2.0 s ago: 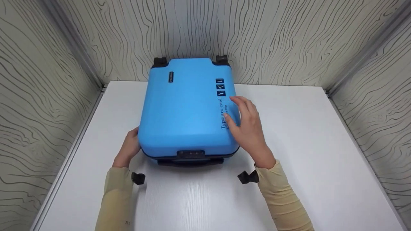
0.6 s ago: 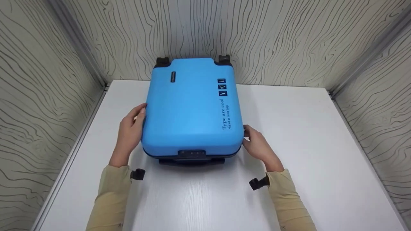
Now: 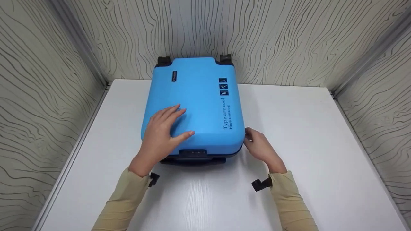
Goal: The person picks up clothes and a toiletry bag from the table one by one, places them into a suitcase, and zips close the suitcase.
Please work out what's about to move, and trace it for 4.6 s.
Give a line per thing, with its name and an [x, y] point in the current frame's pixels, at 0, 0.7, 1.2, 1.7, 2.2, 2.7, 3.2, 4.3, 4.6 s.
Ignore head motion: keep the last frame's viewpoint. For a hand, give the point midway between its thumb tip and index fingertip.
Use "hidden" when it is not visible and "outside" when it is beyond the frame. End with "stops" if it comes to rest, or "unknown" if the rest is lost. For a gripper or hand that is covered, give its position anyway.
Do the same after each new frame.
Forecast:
left hand: [194, 126] [209, 138] [210, 136] [211, 131] unknown
right hand: [246, 140] [247, 142] [247, 143] [249, 142] [250, 147] [250, 153] [247, 160] [224, 169] [214, 168]

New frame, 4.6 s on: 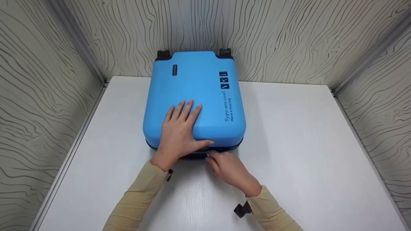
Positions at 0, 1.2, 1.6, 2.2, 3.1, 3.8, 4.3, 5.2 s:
blue hard-shell suitcase: [194, 102] [194, 103] [198, 107] [204, 112] [207, 112] [212, 107] [211, 103] [214, 101]
left hand: [211, 129] [182, 115] [185, 117] [186, 114] [197, 124] [222, 139] [234, 140] [244, 127]
right hand: [213, 166] [198, 167] [206, 173] [215, 180] [239, 162] [261, 144] [268, 126] [271, 119]

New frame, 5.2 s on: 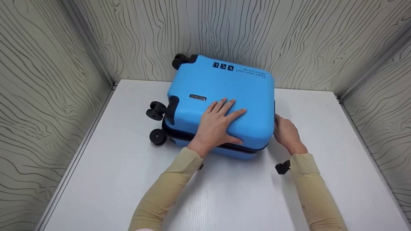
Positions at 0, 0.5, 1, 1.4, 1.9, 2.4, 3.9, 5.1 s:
right hand: [276, 124] [274, 131] [274, 141] [273, 147] [272, 154] [271, 159] [255, 169] [230, 161]

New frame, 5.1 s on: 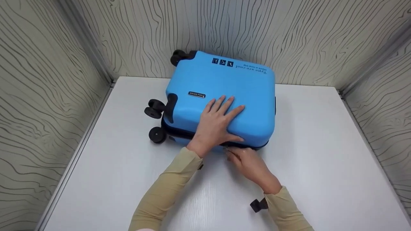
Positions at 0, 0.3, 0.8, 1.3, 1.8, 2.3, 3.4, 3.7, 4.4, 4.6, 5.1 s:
blue hard-shell suitcase: [219, 102] [219, 102] [220, 102] [224, 101] [231, 102] [232, 102] [232, 102] [232, 102] [232, 102] [232, 102] [230, 108]
left hand: [248, 129] [233, 120] [204, 105] [210, 109] [221, 121] [223, 122] unknown
right hand: [231, 159] [230, 159] [230, 158] [241, 155] [256, 155] [254, 160] [214, 159] [208, 159] [203, 156] [204, 159] [212, 171]

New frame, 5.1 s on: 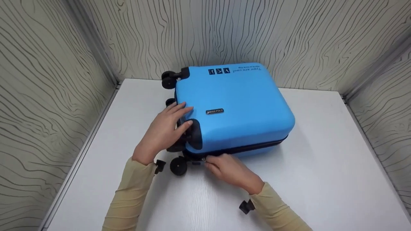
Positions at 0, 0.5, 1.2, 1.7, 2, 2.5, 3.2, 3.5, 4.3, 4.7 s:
blue hard-shell suitcase: [232, 110] [230, 117] [226, 115] [222, 115] [222, 113] [224, 109] [224, 102] stops
left hand: [197, 122] [198, 118] [200, 120] [215, 135] [229, 143] [240, 137] [242, 127] stops
right hand: [213, 173] [225, 186] [230, 177] [253, 168] [265, 160] [274, 145] [273, 138] [274, 147] [257, 161] [242, 159]

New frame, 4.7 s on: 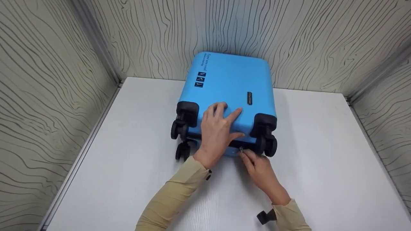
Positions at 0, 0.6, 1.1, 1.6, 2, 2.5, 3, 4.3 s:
blue hard-shell suitcase: [229, 102] [230, 103] [233, 107] [239, 116] [237, 117] [232, 115] [224, 110] [234, 103]
left hand: [248, 126] [250, 129] [226, 126] [215, 111] [212, 108] [211, 116] [231, 135] [255, 124]
right hand: [244, 161] [224, 158] [232, 163] [249, 177] [249, 176] [260, 167] [279, 139] [298, 135]

